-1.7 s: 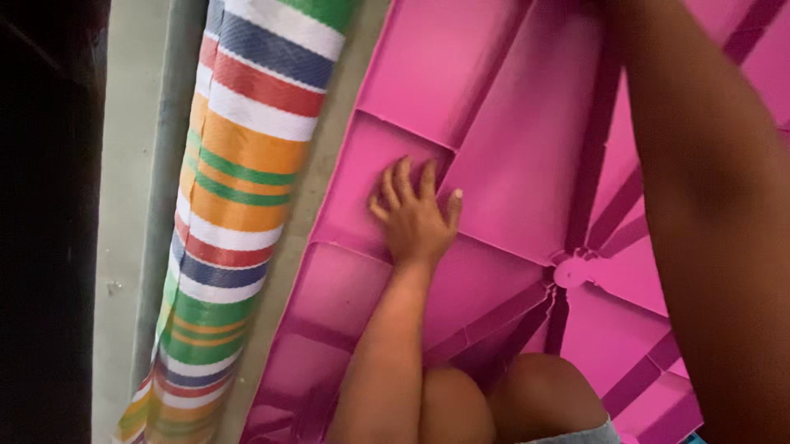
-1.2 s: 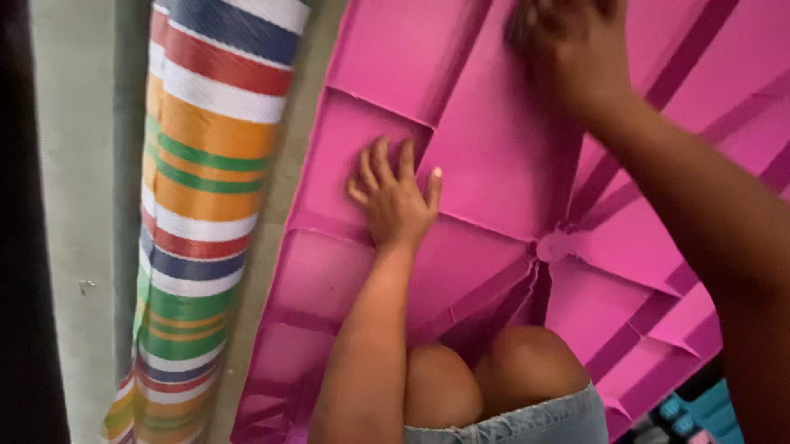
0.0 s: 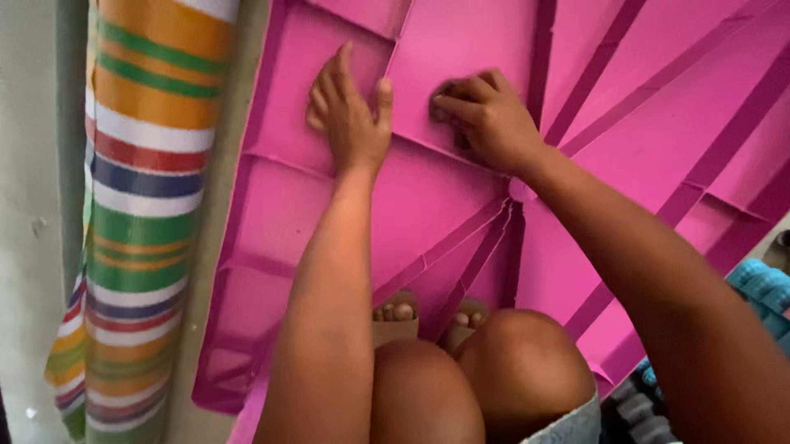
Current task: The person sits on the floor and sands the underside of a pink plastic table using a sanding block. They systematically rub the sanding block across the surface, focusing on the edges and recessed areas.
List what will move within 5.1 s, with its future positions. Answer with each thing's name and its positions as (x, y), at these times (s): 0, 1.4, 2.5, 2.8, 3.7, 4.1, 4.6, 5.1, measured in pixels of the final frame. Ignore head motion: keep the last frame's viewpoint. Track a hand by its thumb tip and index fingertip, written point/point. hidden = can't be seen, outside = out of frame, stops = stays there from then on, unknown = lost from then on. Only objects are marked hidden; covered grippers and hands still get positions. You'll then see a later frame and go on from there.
dark brown sanding pad: (452, 111) (539, 114) (546, 100) (543, 103) (537, 105) (545, 25) (536, 117) (596, 106)
left hand: (390, 79)/(346, 45) (383, 71)/(343, 46) (389, 72)/(344, 44) (389, 70)/(345, 43) (389, 75)/(345, 48) (394, 75)/(353, 46) (396, 65)/(358, 36) (594, 36)/(591, 21)
right hand: (449, 120)/(435, 104) (536, 146)/(537, 127) (512, 152)/(495, 141) (505, 145)/(491, 148) (517, 168)/(496, 162) (520, 77)/(523, 65) (490, 134)/(494, 126) (519, 113)/(533, 88)

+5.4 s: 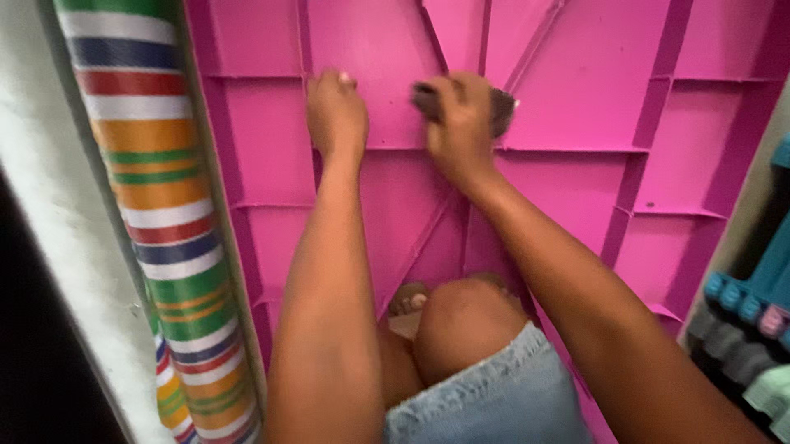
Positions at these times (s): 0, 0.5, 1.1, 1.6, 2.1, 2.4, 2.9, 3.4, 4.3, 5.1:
dark brown sanding pad: (469, 106) (451, 122) (524, 208) (520, 188) (529, 195) (510, 179) (545, 216) (617, 350) (627, 307) (595, 245)
left hand: (353, 78)/(352, 85) (393, 132)/(389, 133) (473, 144)/(466, 138) (471, 171)/(471, 167) (451, 157)/(447, 153) (450, 164)/(444, 159) (456, 170)/(451, 164) (445, 153)/(434, 150) (443, 150)/(433, 144) (440, 156)/(428, 152)
right hand: (437, 121)/(432, 87) (412, 131)/(416, 127) (526, 211)/(537, 193) (500, 206)/(492, 182) (515, 219)/(522, 196) (472, 196)/(463, 176) (534, 234)/(544, 208) (594, 331)/(589, 330) (626, 294)/(631, 290) (592, 234)/(626, 250)

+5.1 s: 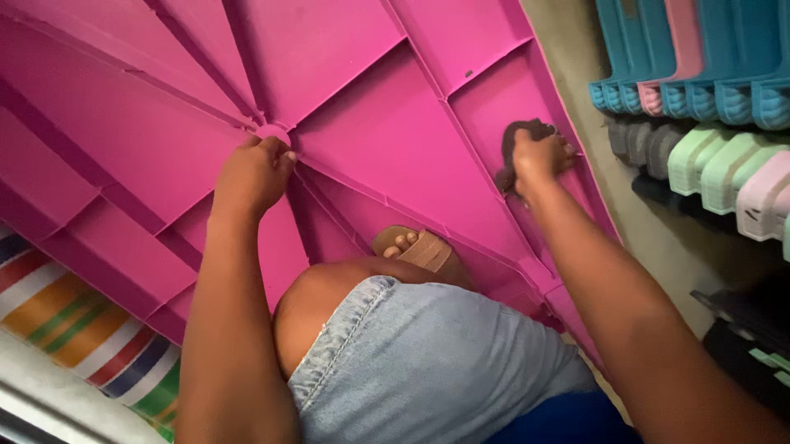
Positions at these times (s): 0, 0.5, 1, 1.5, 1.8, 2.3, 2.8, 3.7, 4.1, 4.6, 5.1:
dark brown sanding pad: (523, 148) (535, 137) (548, 138) (514, 88) (507, 87) (508, 86) (476, 107) (544, 159) (545, 152) (522, 224) (536, 250)
right hand: (515, 140)/(560, 139) (508, 124)/(554, 138) (518, 117)/(562, 139) (483, 103)/(521, 65) (487, 104)/(518, 72) (484, 96)/(507, 79) (468, 128)/(464, 119) (563, 177)/(570, 174) (555, 169)/(556, 148) (540, 261)/(518, 237) (536, 291)/(517, 275)

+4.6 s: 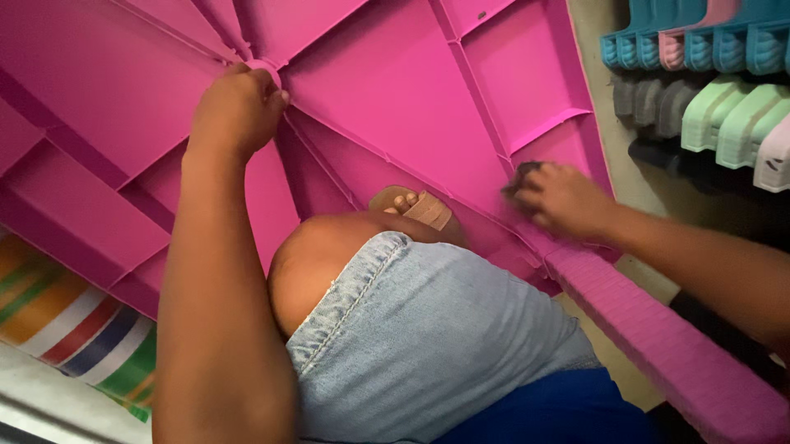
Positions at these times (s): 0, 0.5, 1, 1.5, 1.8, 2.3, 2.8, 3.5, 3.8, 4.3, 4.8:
dark brown sanding pad: (525, 181) (534, 209) (555, 226) (515, 220) (507, 208) (512, 199) (456, 139) (462, 135) (431, 111) (509, 191) (512, 43)
left hand: (284, 97)/(269, 95) (283, 101)/(272, 98) (279, 99)/(269, 94) (284, 100)/(275, 94) (282, 98)/(275, 93) (281, 95)/(272, 89) (281, 99)/(273, 92) (282, 97)/(273, 92) (278, 97)/(270, 90) (278, 90)/(270, 84) (272, 83)/(264, 79)
right hand: (539, 220)/(519, 195) (532, 250)/(513, 236) (520, 243)/(517, 238) (508, 222)/(516, 194) (493, 214)/(510, 202) (487, 206)/(508, 186) (440, 136)/(478, 125) (446, 156)/(450, 119) (431, 149)/(396, 137) (504, 224)/(490, 219) (489, 75)/(476, 44)

